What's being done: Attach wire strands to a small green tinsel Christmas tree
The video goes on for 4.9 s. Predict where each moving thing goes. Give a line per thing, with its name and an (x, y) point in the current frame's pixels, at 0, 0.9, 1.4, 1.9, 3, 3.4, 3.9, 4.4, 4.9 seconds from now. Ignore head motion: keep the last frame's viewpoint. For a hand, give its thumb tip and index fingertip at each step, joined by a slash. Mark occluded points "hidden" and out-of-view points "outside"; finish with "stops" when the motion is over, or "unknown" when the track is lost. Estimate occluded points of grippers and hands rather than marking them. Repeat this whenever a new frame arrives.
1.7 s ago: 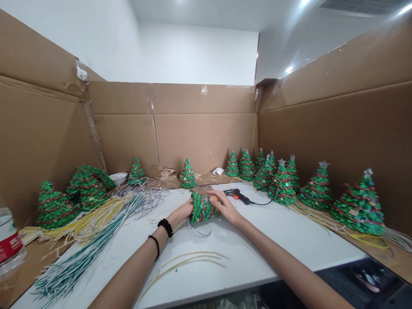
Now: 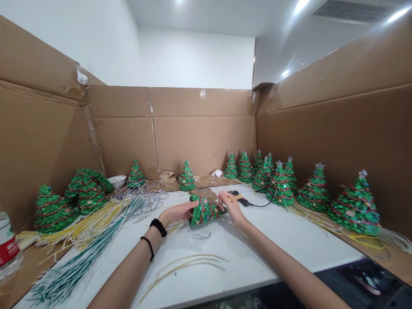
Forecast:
wooden-handled awl: (233, 198) (227, 211) (228, 209) (229, 209) (228, 211) (225, 213) stops
right hand: (220, 191)/(221, 204) (214, 200)/(216, 211) (215, 199)/(218, 207) (215, 199)/(219, 208) (215, 201)/(213, 207) (213, 203)/(210, 208) stops

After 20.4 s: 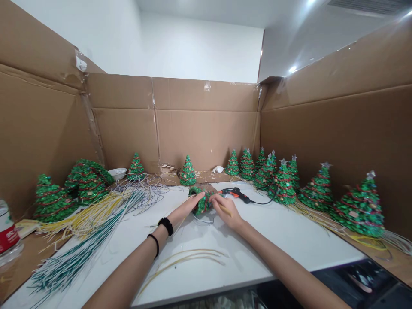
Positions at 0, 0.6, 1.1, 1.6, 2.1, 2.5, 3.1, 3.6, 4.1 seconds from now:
small green tinsel Christmas tree: (203, 202) (204, 201) (203, 202) (205, 202) (205, 202) (207, 202) (199, 195) stops
wooden-handled awl: (225, 209) (224, 210) (225, 210) (227, 208) (226, 210) (205, 254) (204, 220) (210, 201) (215, 193)
few pale yellow wire strands: (187, 255) (187, 255) (187, 255) (187, 255) (187, 255) (179, 259) (189, 233) (194, 228) (194, 228)
left hand: (205, 193)/(211, 199) (206, 192)/(211, 199) (206, 193)/(212, 199) (207, 193)/(213, 198) (206, 192)/(212, 198) (205, 192)/(210, 199) (194, 186)/(196, 191) (194, 187)/(198, 190) (194, 190)/(198, 190)
right hand: (213, 200)/(209, 203) (213, 201)/(210, 205) (212, 200)/(210, 205) (217, 196)/(213, 200) (217, 199)/(211, 195) (198, 263)/(198, 254) (208, 220)/(207, 222) (211, 203)/(210, 204) (216, 196)/(215, 198)

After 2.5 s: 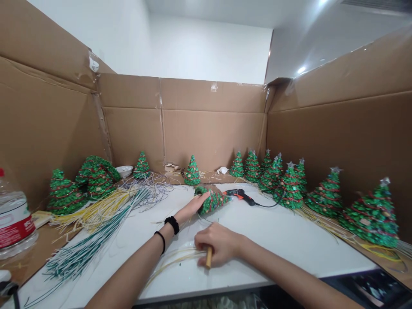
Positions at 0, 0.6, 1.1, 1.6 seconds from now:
small green tinsel Christmas tree: (211, 202) (203, 195) stops
wooden-handled awl: (209, 253) (208, 220) (214, 201) (220, 194)
few pale yellow wire strands: (183, 257) (193, 232) (198, 227) (198, 227)
left hand: (210, 192)/(215, 199) (199, 185)/(201, 191) (198, 187)/(203, 189) (199, 190)/(202, 189)
right hand: (202, 262)/(201, 253) (212, 220)/(211, 222) (216, 203)/(214, 205) (221, 197)/(219, 198)

